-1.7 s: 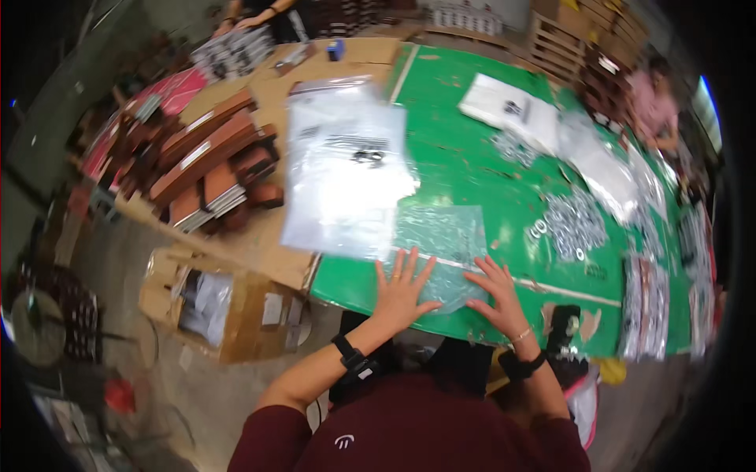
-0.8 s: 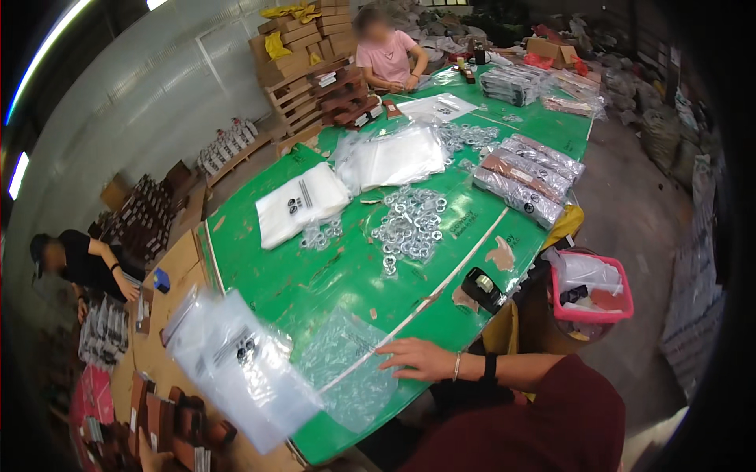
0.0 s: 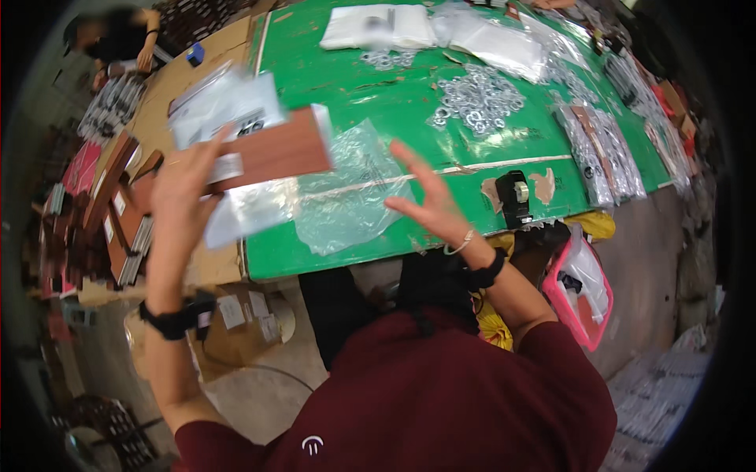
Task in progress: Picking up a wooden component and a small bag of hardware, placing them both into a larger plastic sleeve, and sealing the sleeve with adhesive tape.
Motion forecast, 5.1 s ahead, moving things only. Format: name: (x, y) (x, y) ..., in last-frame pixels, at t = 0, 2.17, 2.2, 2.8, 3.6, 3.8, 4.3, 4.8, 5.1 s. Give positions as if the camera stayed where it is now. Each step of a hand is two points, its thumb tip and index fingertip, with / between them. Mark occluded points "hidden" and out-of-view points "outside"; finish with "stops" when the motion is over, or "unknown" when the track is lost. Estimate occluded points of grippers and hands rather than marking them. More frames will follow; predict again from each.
brown wooden component with white label: (257, 153) (334, 177) (333, 182) (381, 109) (330, 186) (346, 200) (366, 212) stops
small translucent plastic sheet: (351, 195) (351, 195) (351, 195) (356, 162) (344, 214) (375, 231) stops
large clear printed plastic sleeve: (242, 165) (242, 165) (242, 165) (242, 165) (242, 165) (242, 165) (243, 165) (235, 154) (226, 146)
left hand: (210, 196)/(225, 130) (271, 196)/(263, 186) (259, 202)/(251, 191) (343, 159)/(333, 133) (359, 253)/(361, 247) (326, 243)/(329, 235) (271, 205)/(260, 206) (181, 156)/(192, 158) (227, 177)/(229, 181)
right hand: (386, 206)/(391, 150) (387, 213)/(375, 166) (386, 213)/(373, 168) (401, 174)/(408, 122) (379, 217)/(363, 166) (383, 223)/(364, 180) (395, 229)/(371, 186) (331, 219)/(316, 190) (276, 227)/(275, 199)

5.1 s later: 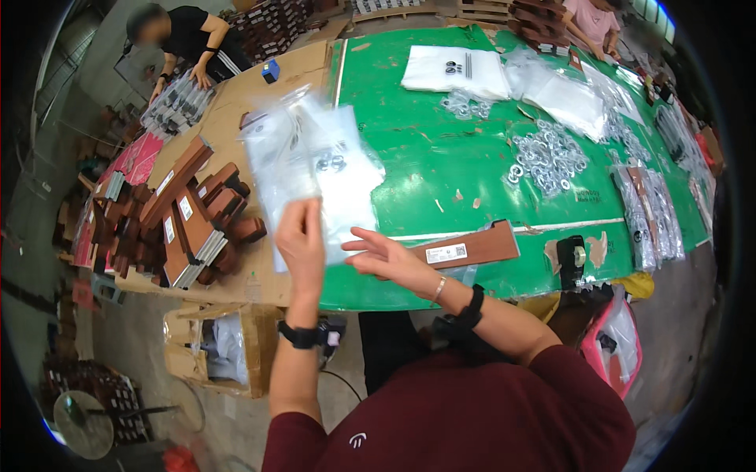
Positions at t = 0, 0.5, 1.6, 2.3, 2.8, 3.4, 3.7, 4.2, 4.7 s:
brown wooden component with white label: (449, 253) (449, 253) (449, 253) (449, 253) (442, 241) (424, 259) (435, 226) (485, 243) (428, 280)
brown wooden component: hidden hidden hidden hidden hidden (448, 255) (468, 216) hidden hidden
small translucent plastic sheet: (448, 275) (448, 275) (448, 275) (448, 275) (448, 275) (451, 279) (462, 250) (480, 283) (434, 313)
large clear printed plastic sleeve: (310, 171) (326, 239) (338, 249) (331, 286) (364, 312) (353, 319) (244, 237) (349, 181) (413, 204)
left hand: (312, 204)/(313, 207) (372, 271)/(359, 253) (351, 294)/(332, 269) (281, 294)/(274, 275) (396, 333)/(397, 312) (408, 287)/(415, 287) (181, 237)/(177, 217) (349, 168)/(344, 134) (426, 255)/(435, 228)
right hand: (355, 259)/(352, 230) (365, 251)/(362, 251) (358, 287)/(353, 269) (548, 159)/(556, 117) (472, 249)/(466, 211) (453, 278)/(445, 244) (455, 259)/(462, 229) (503, 291)/(491, 249) (441, 305)/(424, 287)

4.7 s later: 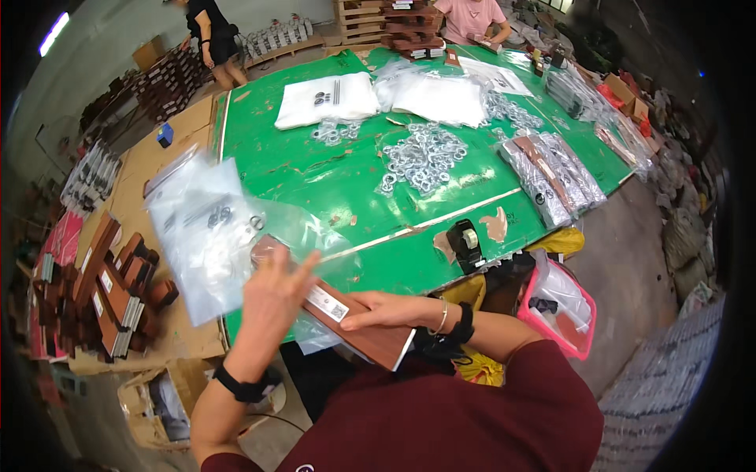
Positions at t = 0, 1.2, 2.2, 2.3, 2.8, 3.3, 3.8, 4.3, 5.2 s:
brown wooden component with white label: (331, 307) (313, 239) (301, 281) (288, 287) (261, 272) (245, 295) (270, 296) (272, 294) (279, 288)
large clear printed plastic sleeve: (278, 242) (314, 232) (322, 260) (316, 261) (301, 256) (283, 270) (305, 260) (304, 256) (319, 252)
left hand: (312, 284)/(312, 258) (324, 352)/(325, 320) (230, 259)/(234, 236) (248, 247)/(248, 226) (240, 248)/(249, 238) (214, 280)/(218, 270) (243, 289)/(249, 279) (256, 292)/(258, 284) (272, 289)/(256, 264)
right hand: (339, 326)/(326, 314) (308, 270)/(311, 257) (324, 322)/(319, 290) (317, 325)/(310, 289) (335, 300)/(333, 256) (446, 290)/(432, 289) (350, 218)/(355, 212) (321, 301)/(294, 264) (414, 191)/(428, 174)

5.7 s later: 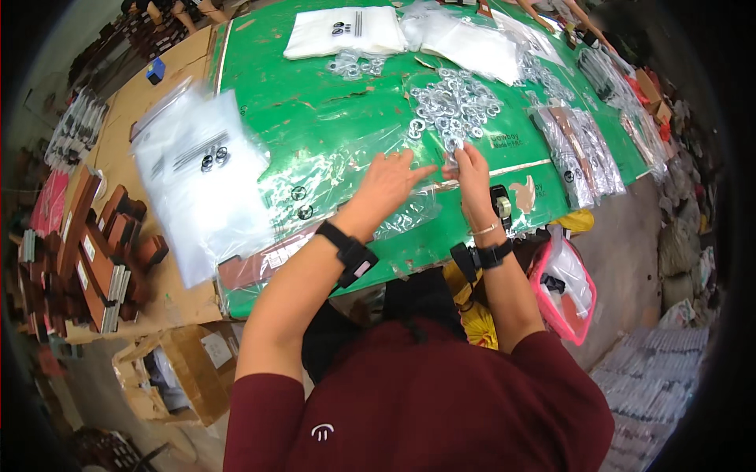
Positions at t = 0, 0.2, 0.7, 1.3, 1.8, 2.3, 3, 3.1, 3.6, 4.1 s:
small bag of metal washers: (452, 150) (450, 161) (351, 188) hidden hidden hidden hidden hidden hidden hidden
left hand: (403, 178)/(423, 164) (415, 175)/(422, 170) (417, 163)/(420, 162) (323, 237)/(322, 218) (351, 219)/(344, 185) (353, 222)/(346, 187) (346, 226)/(336, 190) (353, 219)/(344, 181) (354, 218)/(353, 199) (375, 226)/(370, 212)
right hand: (457, 150)/(448, 145) (453, 165)/(445, 159) (377, 179)/(366, 173) (406, 165)/(388, 165) (434, 203)/(433, 203) (450, 205)/(453, 198) (400, 181)/(418, 168) (399, 184)/(411, 169) (404, 185)/(432, 176) (423, 194)/(437, 192)

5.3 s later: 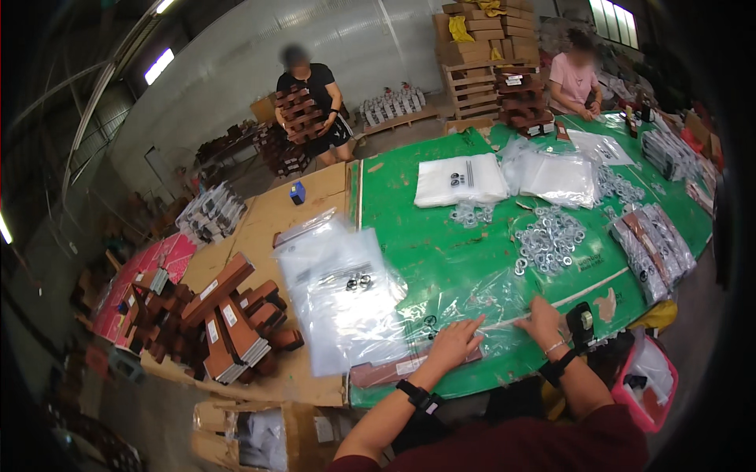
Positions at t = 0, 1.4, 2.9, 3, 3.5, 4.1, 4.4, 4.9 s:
large clear printed plastic sleeve: (443, 324) (440, 327) (418, 340) (417, 338) (421, 342) (419, 342) (418, 337) (423, 343)
left hand: (480, 339)/(482, 314) (472, 333)/(475, 328) (440, 369)/(438, 367) (438, 370)/(434, 369) (437, 374)/(436, 372) (437, 372)/(433, 370) (453, 373)/(439, 357) (453, 379)/(450, 362)
right hand: (518, 317)/(527, 313) (487, 312)/(480, 307) (458, 319)/(454, 315) (461, 295)/(459, 279) (441, 289)/(447, 290) (447, 323)/(470, 323) (452, 321)/(463, 316) (465, 316)/(471, 317)

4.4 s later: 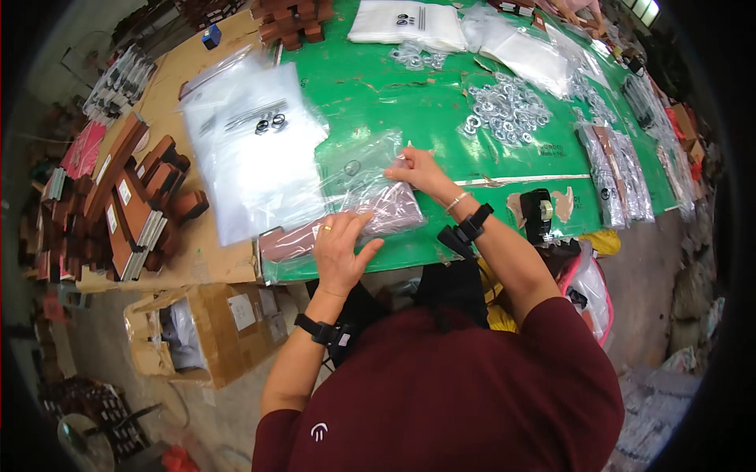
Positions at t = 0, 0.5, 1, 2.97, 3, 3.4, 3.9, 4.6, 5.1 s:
large clear printed plastic sleeve: (343, 191) (348, 199) (352, 199) (352, 197) (354, 197) (350, 196) (346, 204) (351, 227) (354, 224)
left hand: (385, 240)/(367, 217) (384, 246)/(381, 225) (381, 235)/(380, 225) (369, 231)/(369, 224) (369, 231)/(369, 225) (366, 233)/(366, 225) (367, 230)/(367, 222) (378, 233)/(372, 226) (375, 236)/(367, 230)
right hand: (384, 175)/(397, 171) (400, 170)/(407, 172) (401, 173)/(400, 170) (392, 181)/(398, 176) (392, 184)/(399, 180) (381, 187)/(384, 177) (378, 170)/(381, 160) (411, 235)/(413, 228) (404, 248)/(409, 235)

